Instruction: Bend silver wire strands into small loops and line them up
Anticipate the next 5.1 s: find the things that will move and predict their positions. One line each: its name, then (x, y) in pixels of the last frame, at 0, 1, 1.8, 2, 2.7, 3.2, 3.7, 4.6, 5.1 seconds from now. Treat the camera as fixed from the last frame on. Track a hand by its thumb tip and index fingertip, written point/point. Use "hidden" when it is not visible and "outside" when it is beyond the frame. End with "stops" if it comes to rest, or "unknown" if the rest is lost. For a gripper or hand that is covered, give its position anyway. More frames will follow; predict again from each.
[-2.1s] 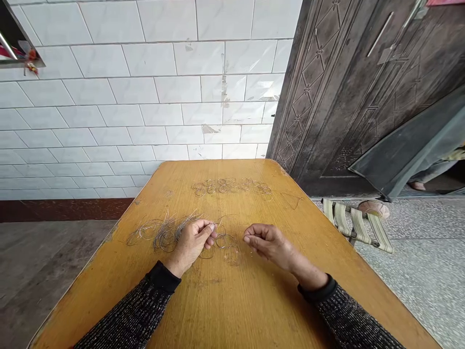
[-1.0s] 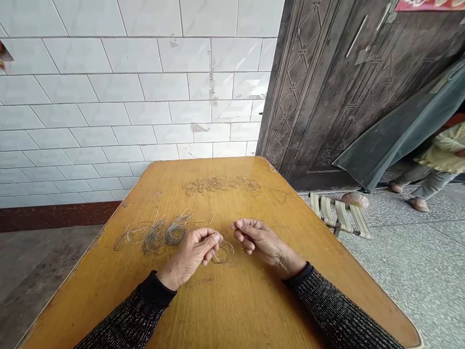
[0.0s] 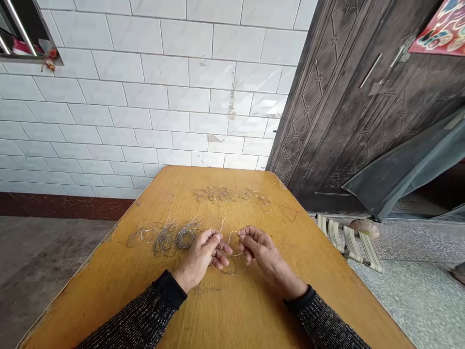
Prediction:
thin silver wire strand: (232, 242) (237, 242) (236, 245) (235, 243) (236, 243) (235, 241) (233, 241) (239, 252) (240, 260)
left hand: (224, 235)/(224, 242) (233, 242)/(233, 243) (230, 239)/(228, 239) (229, 239)/(228, 239) (233, 242)/(234, 240) (233, 243)/(236, 242) (230, 240)/(230, 247) (236, 250)/(235, 256) (235, 262)/(240, 273)
right hand: (239, 236)/(240, 240) (240, 236)/(242, 237) (245, 231)/(246, 240) (242, 235)/(244, 243) (237, 238)/(242, 249) (237, 238)/(241, 249) (239, 238)/(239, 238) (256, 240)/(258, 239) (253, 240)/(241, 239)

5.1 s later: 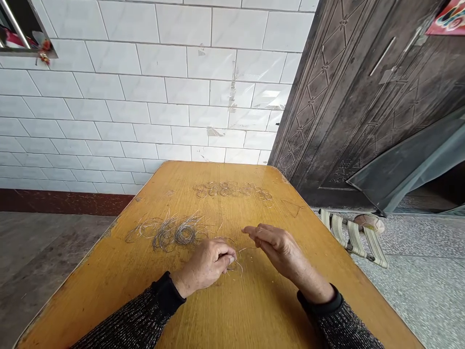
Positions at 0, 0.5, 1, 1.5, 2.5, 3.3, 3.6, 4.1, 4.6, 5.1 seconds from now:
thin silver wire strand: (239, 256) (233, 261) (223, 237) (222, 230) (228, 231) (235, 241) (235, 244) (234, 245) (232, 242) (240, 255)
left hand: (234, 257)/(239, 269) (232, 259)/(232, 265) (218, 224)/(228, 232) (227, 233)/(227, 225) (225, 229)/(222, 232) (235, 243)/(231, 245) (233, 245)/(233, 244) (234, 245)/(232, 254) (229, 240)/(229, 250) (236, 254)/(234, 260)
right hand: (252, 236)/(240, 234) (245, 249)/(236, 251) (246, 230)/(238, 228) (243, 228)/(236, 228) (238, 233)/(229, 227) (241, 239)/(232, 245) (243, 239)/(233, 243) (241, 241)/(237, 242) (239, 245)/(234, 244) (245, 244)/(245, 256)

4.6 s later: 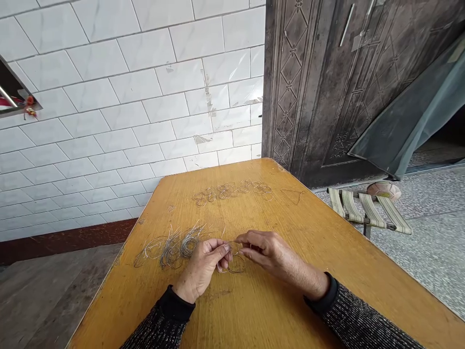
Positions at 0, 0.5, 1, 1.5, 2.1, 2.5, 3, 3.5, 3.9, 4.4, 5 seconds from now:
thin silver wire strand: (234, 247) (244, 258) (241, 261) (241, 257) (234, 248) (236, 249) (233, 250) (233, 250) (234, 248) (233, 259) (233, 248)
left hand: (231, 245)/(233, 255) (239, 259)/(240, 265) (239, 265)/(237, 267) (241, 262)/(238, 265) (235, 245)/(236, 253) (237, 248)/(237, 255) (231, 242)/(232, 250) (227, 238)/(228, 245) (228, 242)/(227, 242) (229, 251)/(233, 253) (227, 241)/(227, 238)
right hand: (240, 248)/(236, 248) (245, 246)/(248, 258) (240, 246)/(242, 248) (242, 234)/(243, 245) (230, 247)/(234, 248) (233, 246)/(238, 251) (234, 252)/(237, 256) (239, 253)/(239, 258) (237, 252)/(239, 256) (236, 270)/(239, 274) (236, 255)/(239, 257)

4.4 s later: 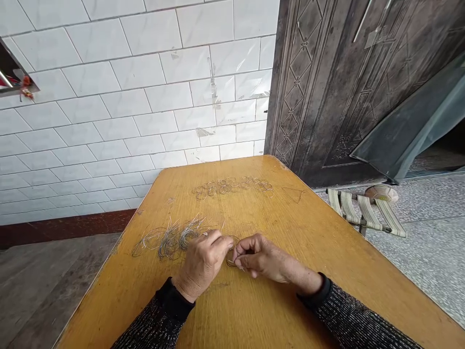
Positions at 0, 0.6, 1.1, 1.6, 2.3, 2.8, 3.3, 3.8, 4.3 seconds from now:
thin silver wire strand: (232, 253) (232, 242) (234, 242) (236, 241) (237, 243) (236, 245) (238, 246) (237, 242) (235, 242)
left hand: (228, 245)/(232, 247) (227, 235)/(227, 232) (232, 239)/(227, 239) (232, 237)/(226, 235) (232, 238)/(228, 237) (232, 237)/(229, 242) (237, 243)/(230, 242) (234, 239)/(227, 240) (231, 236)/(229, 241)
right hand: (235, 263)/(237, 268) (235, 249)/(238, 251) (235, 245)/(241, 247) (237, 244)/(241, 246) (237, 245)/(240, 246) (238, 249)/(241, 250) (239, 248)/(240, 249) (239, 245)/(242, 245) (239, 242)/(241, 242)

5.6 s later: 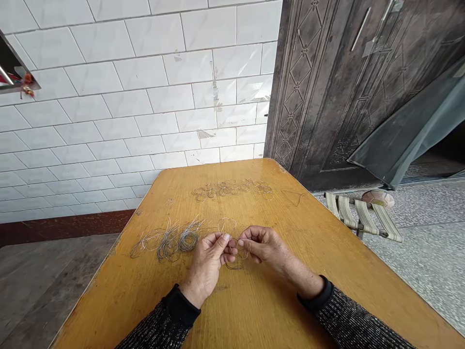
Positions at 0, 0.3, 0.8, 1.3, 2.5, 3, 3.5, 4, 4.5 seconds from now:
left hand: (230, 235)/(232, 242) (230, 236)/(233, 243) (236, 243)/(236, 249) (232, 241)/(231, 245) (230, 238)/(227, 241) (230, 239)/(228, 240) (231, 239)/(230, 243) (235, 243)/(235, 245) (228, 237)/(225, 240)
right hand: (235, 240)/(243, 247) (235, 242)/(243, 248) (235, 245)/(242, 251) (233, 243)/(237, 241) (238, 242)/(246, 253) (242, 235)/(238, 243) (239, 234)/(238, 248) (240, 230)/(243, 244) (237, 236)/(236, 248)

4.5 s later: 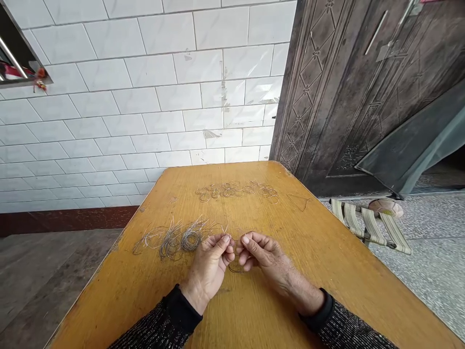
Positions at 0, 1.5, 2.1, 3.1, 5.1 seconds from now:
thin silver wire strand: (235, 240) (251, 264) (249, 260) (244, 247) hidden
left hand: (233, 239)/(230, 242) (252, 269)/(246, 274) (248, 263)/(243, 269) (242, 252)/(241, 258) unknown
right hand: (243, 239)/(241, 250) (245, 241)/(240, 242) (248, 243)/(243, 251) (247, 241)/(246, 253) (246, 240)/(256, 251)

